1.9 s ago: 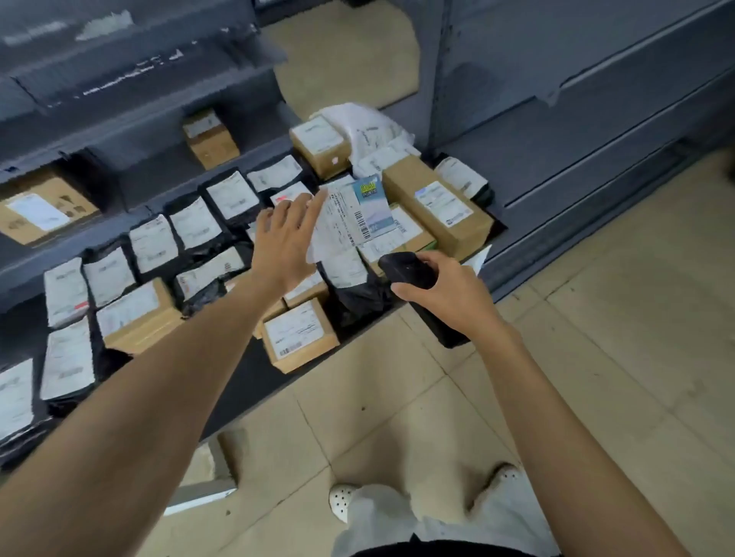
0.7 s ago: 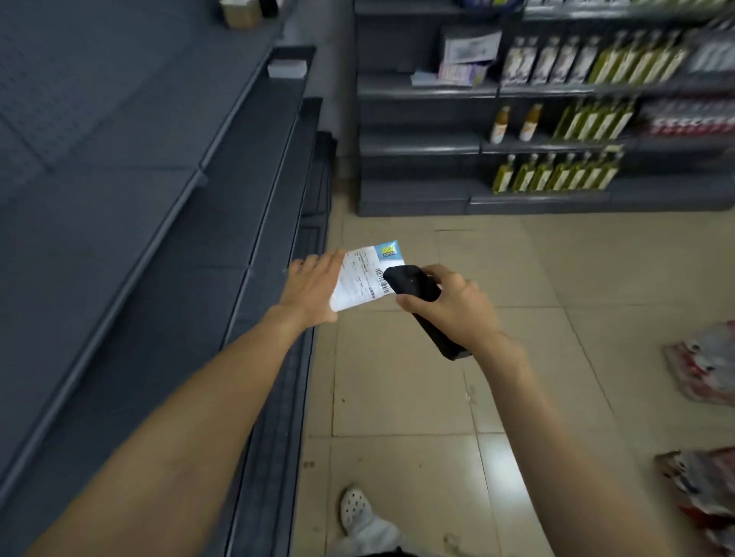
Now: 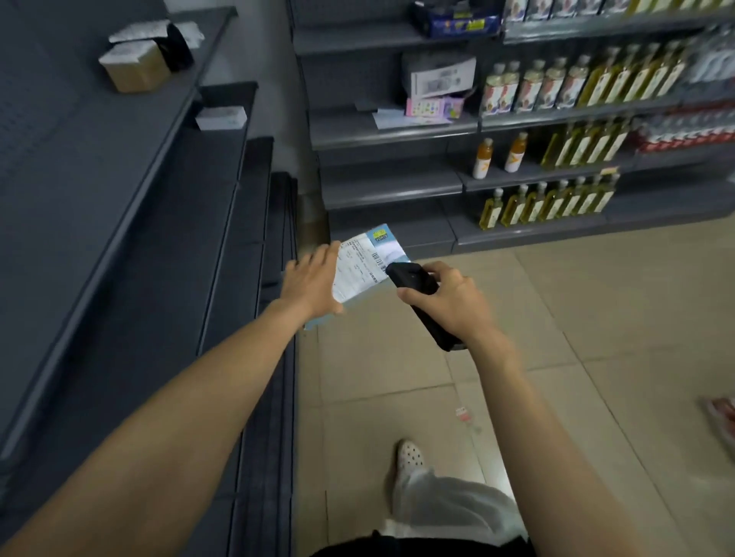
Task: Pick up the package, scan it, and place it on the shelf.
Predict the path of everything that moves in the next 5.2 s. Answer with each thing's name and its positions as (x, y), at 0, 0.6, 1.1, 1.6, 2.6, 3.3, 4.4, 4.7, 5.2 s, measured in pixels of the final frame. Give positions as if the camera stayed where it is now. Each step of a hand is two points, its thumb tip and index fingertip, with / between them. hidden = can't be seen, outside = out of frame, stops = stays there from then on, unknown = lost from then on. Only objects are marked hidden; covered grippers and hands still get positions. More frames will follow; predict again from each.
black handheld scanner: (425, 302) (356, 180) (314, 135) (272, 123) (278, 118) (295, 119) (490, 269) (537, 358) outside
blue and white box: (362, 268) (305, 155) (268, 120) (230, 120) (224, 97) (235, 86) hidden hidden hidden
left hand: (345, 312)/(336, 238) (309, 202)/(282, 160) (285, 156)/(260, 136) (250, 149)/(218, 144) (240, 127)/(229, 108) (266, 137)/(247, 130) (572, 350)/(561, 369) (633, 447)/(629, 482) outside
right hand: (398, 289)/(416, 267) (338, 172)/(349, 165) (297, 130)/(306, 127) (260, 121)/(261, 119) (266, 117)/(272, 113) (288, 119)/(283, 117) (518, 268)/(482, 294) (574, 364)/(536, 399) outside

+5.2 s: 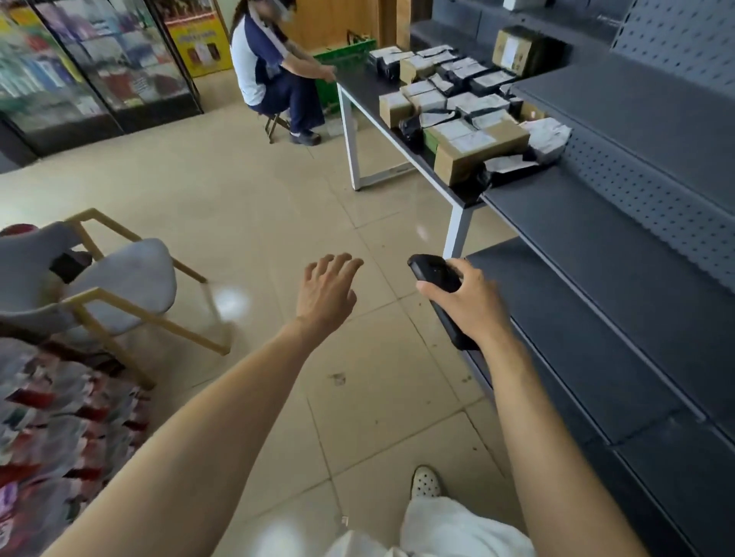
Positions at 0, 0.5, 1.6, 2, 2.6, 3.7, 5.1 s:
black handheld scanner: (443, 297) (378, 167) (338, 19) (349, 15) (370, 33) (388, 28) outside
flat black box with label: (387, 60) (387, 60) (387, 60) (387, 60) (387, 60) (388, 48) outside
left hand: (348, 293)/(357, 264) (308, 185)/(318, 166) (301, 38)/(305, 27) (322, 31)/(329, 26) (356, 44)/(365, 43) (383, 32)/(382, 34) outside
right hand: (419, 282)/(439, 265) (359, 155)/(375, 148) (327, 8)/(339, 10) (341, 6)/(353, 9) (367, 24)/(379, 31) (386, 20)/(396, 26) outside

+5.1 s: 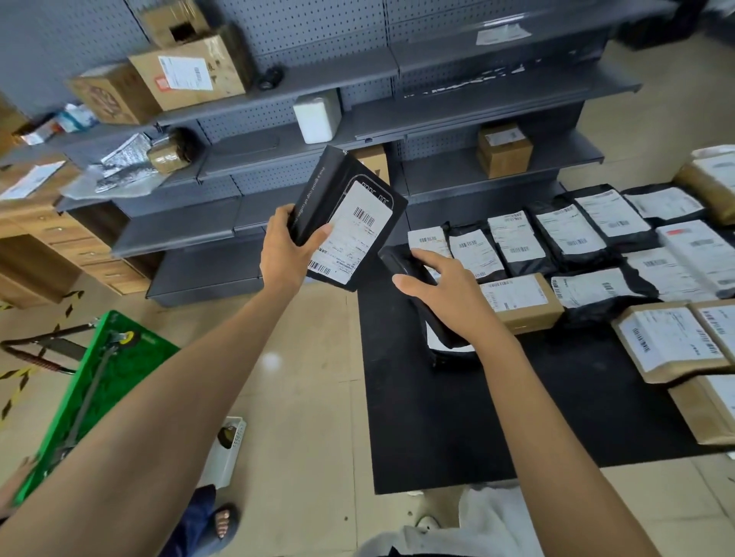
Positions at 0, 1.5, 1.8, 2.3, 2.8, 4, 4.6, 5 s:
flat black box with label: (347, 218) outside hidden hidden hidden hidden hidden hidden
left hand: (332, 224)/(302, 213) outside unknown

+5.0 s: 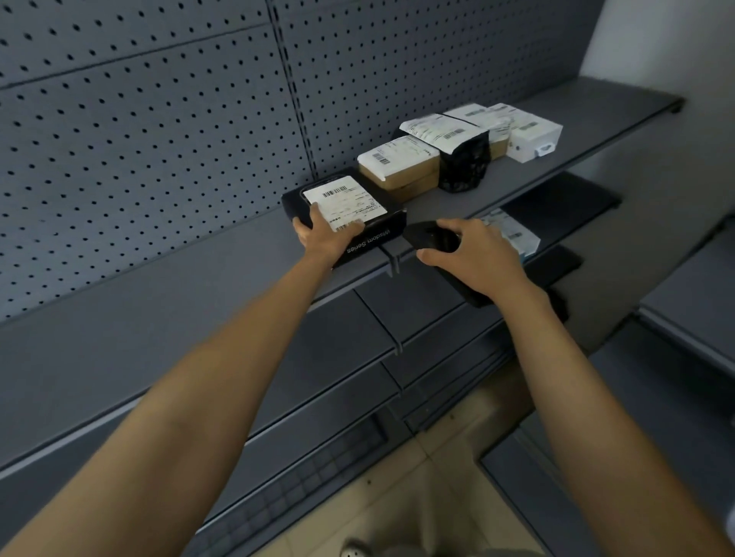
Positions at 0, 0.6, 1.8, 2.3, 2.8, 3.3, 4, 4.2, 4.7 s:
black handheld scanner: (446, 258) (331, 348) hidden hidden hidden hidden outside outside hidden
left hand: (360, 225)/(314, 206) (232, 350)/(196, 317) unknown
right hand: (416, 252)/(439, 219) (299, 357)/(307, 301) unknown

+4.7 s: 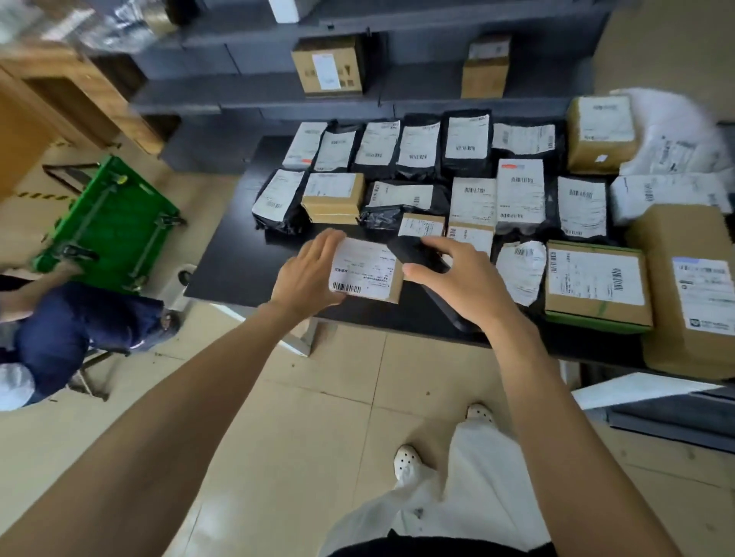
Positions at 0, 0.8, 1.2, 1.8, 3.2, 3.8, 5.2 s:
black handheld scanner: (430, 278) (427, 275) (407, 286) (426, 321) hidden hidden hidden
small brown cardboard box: (365, 270) (356, 194) (344, 202) (372, 231) hidden hidden hidden
left hand: (345, 298)/(340, 238) (339, 226)/(327, 157) (322, 235)/(313, 167) (354, 263)/(340, 200) unknown
right hand: (405, 264)/(417, 236) (398, 260)/(414, 214) (380, 277)/(387, 230) (396, 312)/(403, 272) unknown

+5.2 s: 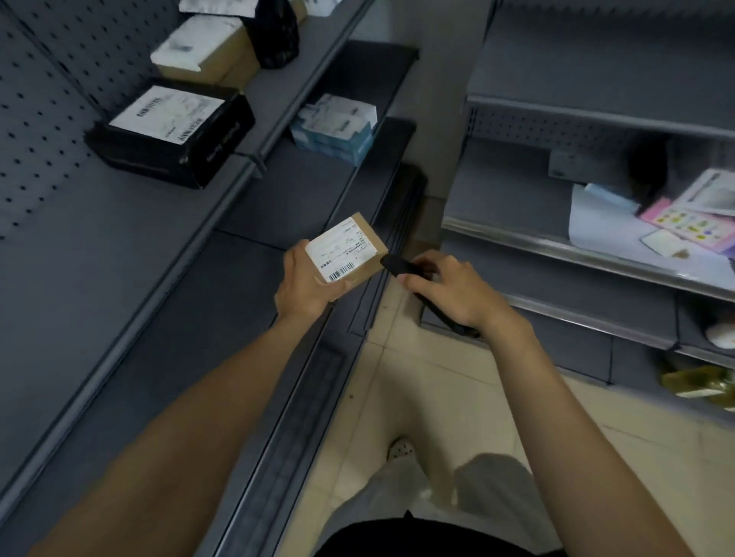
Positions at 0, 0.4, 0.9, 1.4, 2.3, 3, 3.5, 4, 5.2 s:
black handheld scanner: (426, 292) (389, 205) (382, 165) (380, 167) outside outside hidden hidden hidden
small brown cardboard box: (346, 253) (323, 197) (330, 162) (325, 154) hidden hidden hidden hidden hidden
left hand: (355, 283)/(312, 246) (341, 213)/(288, 205) (347, 169)/(301, 169) (335, 182)/(302, 171) outside outside unknown
right hand: (400, 277)/(408, 269) (367, 194)/(376, 191) (367, 158)/(373, 156) (365, 161)/(370, 160) outside unknown

